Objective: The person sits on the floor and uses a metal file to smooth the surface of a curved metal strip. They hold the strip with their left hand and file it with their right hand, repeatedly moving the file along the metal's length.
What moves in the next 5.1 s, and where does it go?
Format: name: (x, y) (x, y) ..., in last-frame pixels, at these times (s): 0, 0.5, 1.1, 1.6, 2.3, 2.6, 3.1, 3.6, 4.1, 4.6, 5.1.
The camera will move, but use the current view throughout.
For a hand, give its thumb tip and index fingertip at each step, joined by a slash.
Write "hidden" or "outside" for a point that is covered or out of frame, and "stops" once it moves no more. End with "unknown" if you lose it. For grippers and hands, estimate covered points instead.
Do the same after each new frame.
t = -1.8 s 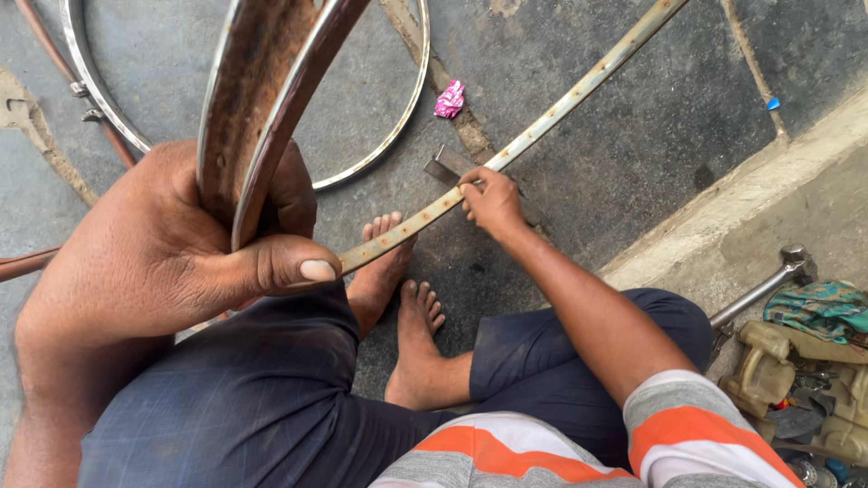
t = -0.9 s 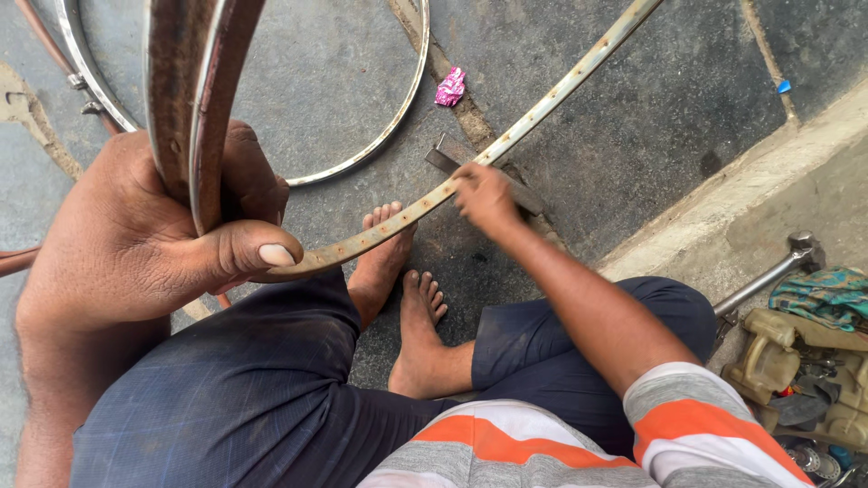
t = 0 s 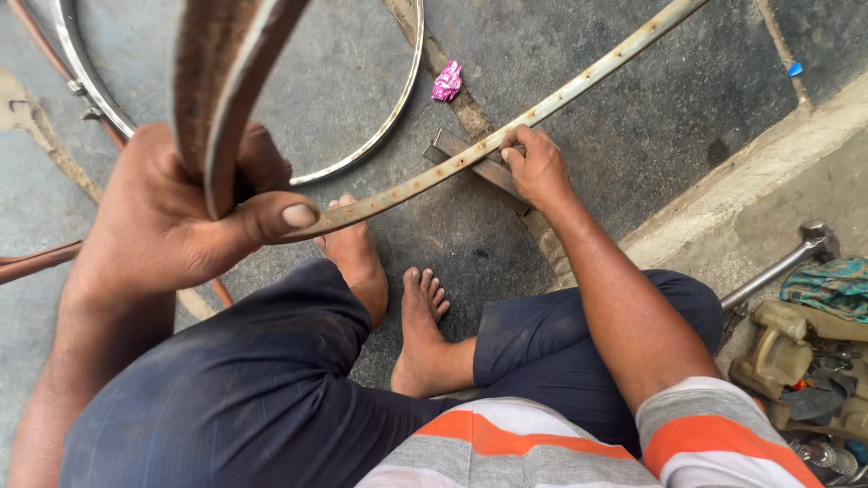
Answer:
rusty bicycle wheel rim (curved metal strip): (414, 186) (470, 260) (483, 271) (454, 251) (430, 199) (439, 188) stops
small metal filing piece: (513, 149) (523, 179) (523, 161) (519, 135) (503, 155) (513, 148) (530, 140) (507, 161) (543, 138) (515, 163) (506, 165)
left hand: (312, 219)/(265, 218) (367, 202)/(338, 166) (380, 209)/(339, 227) (347, 182)/(326, 227) (371, 128)/(356, 134) (363, 119)/(345, 129) (361, 115)/(346, 134) (360, 113)/(350, 138) (358, 112)/(349, 137) (358, 109)/(349, 137) (364, 106)/(356, 142)
right hand: (505, 151)/(510, 143) (532, 172)/(519, 164) (519, 165)/(516, 157) (515, 139)/(513, 134) (507, 145)/(502, 138) (520, 141)/(515, 137) (515, 146)/(507, 142) (515, 154)/(508, 150) (527, 142)/(524, 138) (521, 157)/(514, 153) (509, 161)/(504, 158)

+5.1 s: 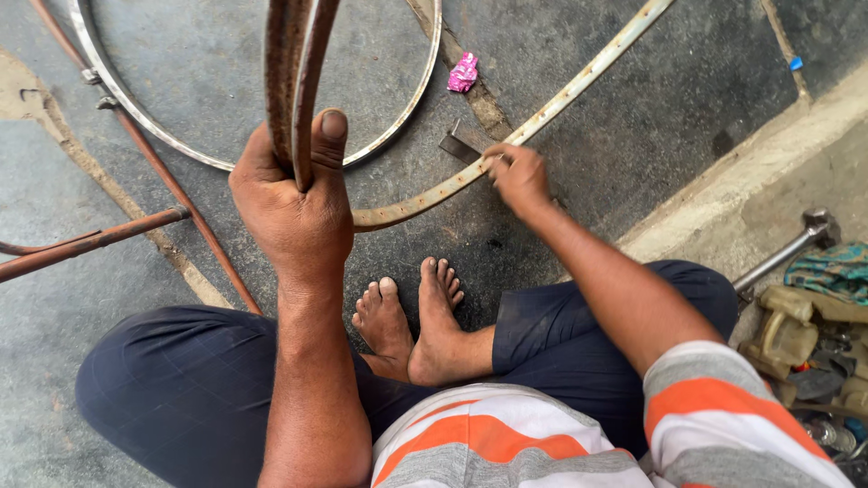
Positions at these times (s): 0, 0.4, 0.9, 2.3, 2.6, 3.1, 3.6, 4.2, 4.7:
rusty bicycle wheel rim (curved metal strip): (420, 202) (418, 199) (424, 196) (441, 185) (441, 186) (456, 186) (459, 191) (487, 203) (454, 181)
small metal filing piece: (496, 160) (506, 146) (500, 155) (507, 153) (525, 146) (598, 142) (627, 112) (582, 135) (557, 114)
left hand: (337, 116)/(333, 151) (345, 118)/(337, 154) (340, 116)/(337, 142) (367, 123)/(366, 145) (379, 134)/(377, 155) (372, 140)/(345, 120) (376, 167)/(372, 171) (323, 145)/(313, 170) (292, 107)/(287, 160)
right hand: (500, 156)/(495, 153) (494, 155)/(487, 151) (497, 156)/(491, 151) (494, 157)/(491, 151) (503, 159)/(498, 149) (590, 141)/(589, 131) (627, 108)/(631, 101) (578, 135)/(579, 127) (551, 115)/(547, 111)

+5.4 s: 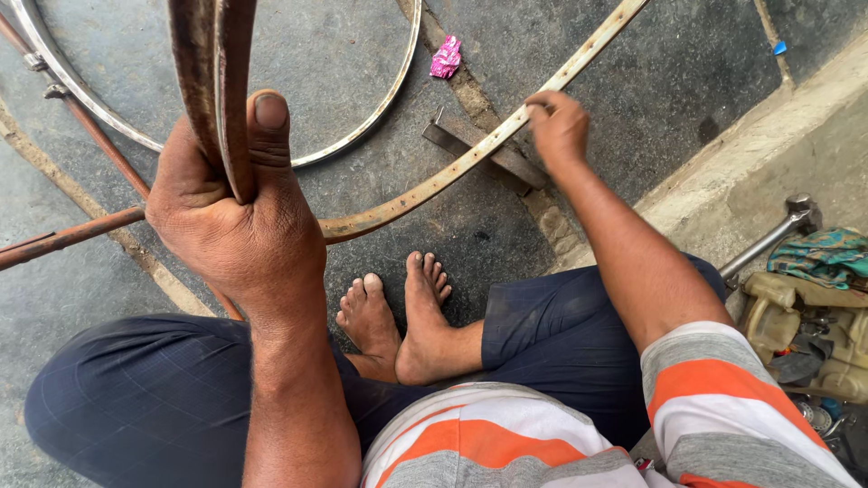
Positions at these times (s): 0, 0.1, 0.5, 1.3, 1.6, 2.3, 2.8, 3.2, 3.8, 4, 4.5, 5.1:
rusty bicycle wheel rim (curved metal strip): (420, 194) (421, 194) (416, 208) (412, 207) (416, 207) (420, 201) (429, 202) (438, 199) (452, 188) stops
small metal filing piece: (538, 108) (522, 122) (495, 153) (511, 130) (504, 142) (497, 150) (510, 143) (482, 169) (509, 141) (512, 141) (499, 153) (518, 141)
left hand: (274, 106)/(281, 139) (272, 106)/(283, 136) (277, 100)/(288, 137) (285, 103)/(296, 127) (288, 100)/(303, 140) (305, 104)/(322, 140) (304, 111)/(319, 148) (305, 110)/(316, 134) (300, 116)/(313, 162) (324, 126)/(334, 170) (340, 127)/(352, 157) (335, 129)/(346, 159)
right hand: (521, 120)/(515, 115) (517, 126)/(511, 120) (499, 139)/(494, 134) (505, 141)/(500, 137) (504, 151)/(499, 145) (489, 153)/(483, 150) (503, 147)/(499, 142) (491, 161)/(487, 156) (502, 148)/(497, 143) (498, 149)/(495, 145) (494, 154)/(489, 148) (503, 147)/(500, 144)

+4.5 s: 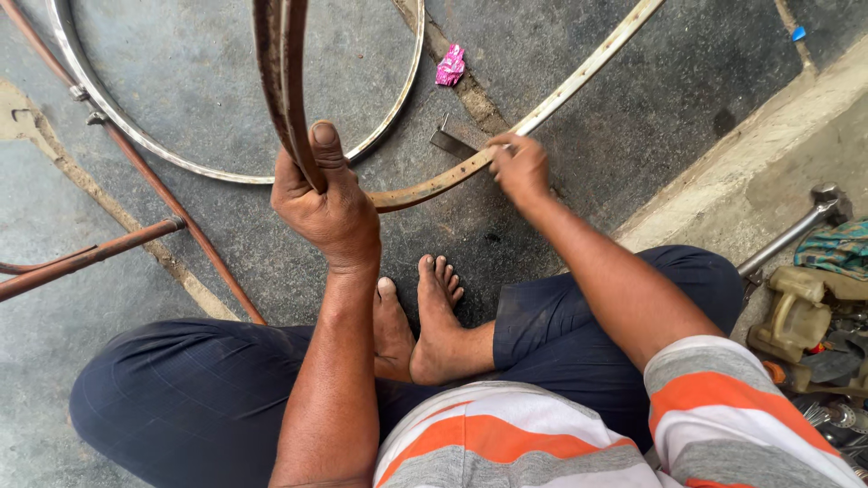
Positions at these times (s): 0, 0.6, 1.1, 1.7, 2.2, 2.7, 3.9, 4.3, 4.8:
rusty bicycle wheel rim (curved metal strip): (431, 187) (434, 183) (432, 187) (434, 185) (433, 183) (435, 184) (434, 175) (447, 170) (505, 124)
small metal filing piece: (503, 148) (522, 134) (499, 159) (484, 162) (509, 139) (479, 159) (497, 144) (581, 112) (617, 106)
left hand: (324, 130)/(342, 158) (320, 132)/(337, 161) (323, 125)/(339, 152) (340, 136)/(352, 149) (341, 138)/(355, 156) (342, 138)/(355, 154) (349, 135)/(359, 153) (380, 152)/(377, 170) (371, 180)/(365, 174)
right hand: (498, 149)/(494, 143) (507, 141)/(504, 138) (498, 149)/(493, 146) (492, 152)/(489, 144) (491, 150)/(489, 144) (490, 155)/(486, 147) (487, 147)/(484, 143) (572, 115)/(570, 106) (657, 107)/(669, 100)

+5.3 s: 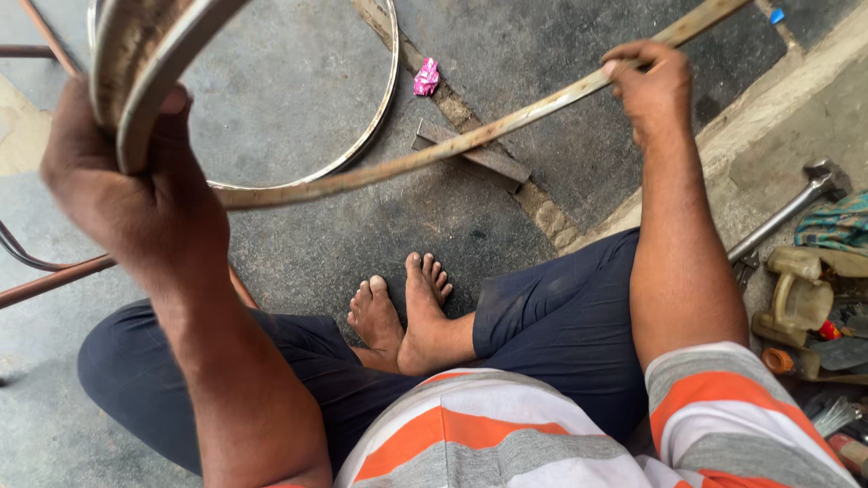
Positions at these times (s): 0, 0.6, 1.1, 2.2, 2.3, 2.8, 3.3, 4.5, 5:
rusty bicycle wheel rim (curved metal strip): (427, 156) (384, 207) (359, 222) (344, 195) (343, 195) (341, 197) (341, 197) (350, 201) (359, 204)
small metal filing piece: (617, 66) (523, 138) (498, 132) (494, 141) (515, 110) (505, 140) (505, 127) (513, 128) (512, 129)
left hand: (169, 92)/(179, 111) (133, 104)/(120, 135) (188, 97)/(134, 70) (195, 89)/(137, 55) (201, 98)/(139, 62) (202, 86)/(151, 60) (202, 88)/(155, 67) (210, 81)/(164, 64) (210, 75)/(173, 73)
right hand: (610, 74)/(610, 64) (528, 135)/(519, 129) (497, 140)/(492, 132) (494, 142)/(489, 138) (503, 123)/(497, 121) (501, 136)/(494, 134) (506, 131)/(497, 127) (516, 136)/(510, 132) (509, 140)/(504, 134)

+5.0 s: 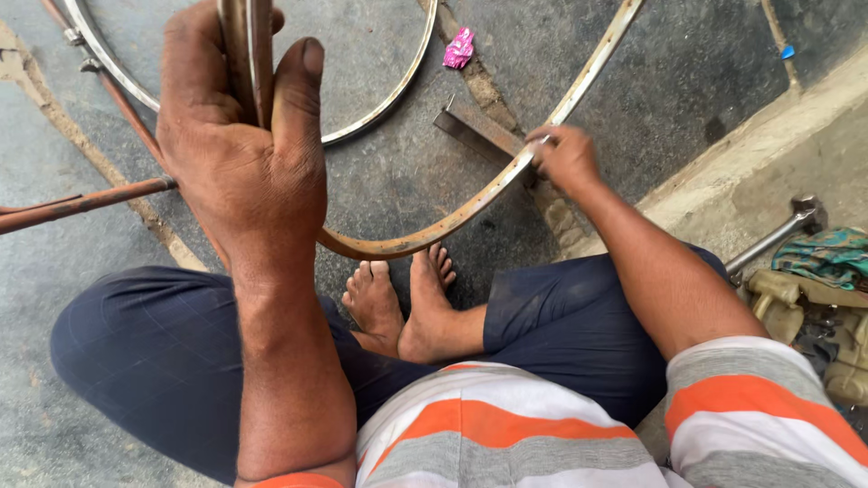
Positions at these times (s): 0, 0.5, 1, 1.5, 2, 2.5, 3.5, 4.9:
rusty bicycle wheel rim (curved metal strip): (454, 221) (463, 222) (455, 212) (453, 199) (456, 202) (459, 197) (464, 193) (471, 189)
small metal filing piece: (541, 141) (551, 136) (530, 151) (546, 133) (527, 160) (528, 146) (530, 151) (521, 157)
left hand: (319, 50)/(279, 41) (316, 59)/(276, 26) (342, 51)/(301, 40) (393, 75)/(343, 55) (400, 68)/(351, 59) (397, 71)/(353, 67) (401, 71)/(358, 77) (406, 84)/(368, 83)
right hand: (536, 152)/(532, 145) (544, 150)/(537, 145) (533, 159)/(524, 152) (536, 144)/(531, 134) (522, 163)/(516, 156) (529, 156)/(522, 146) (526, 155)/(519, 147) (521, 158)/(513, 149)

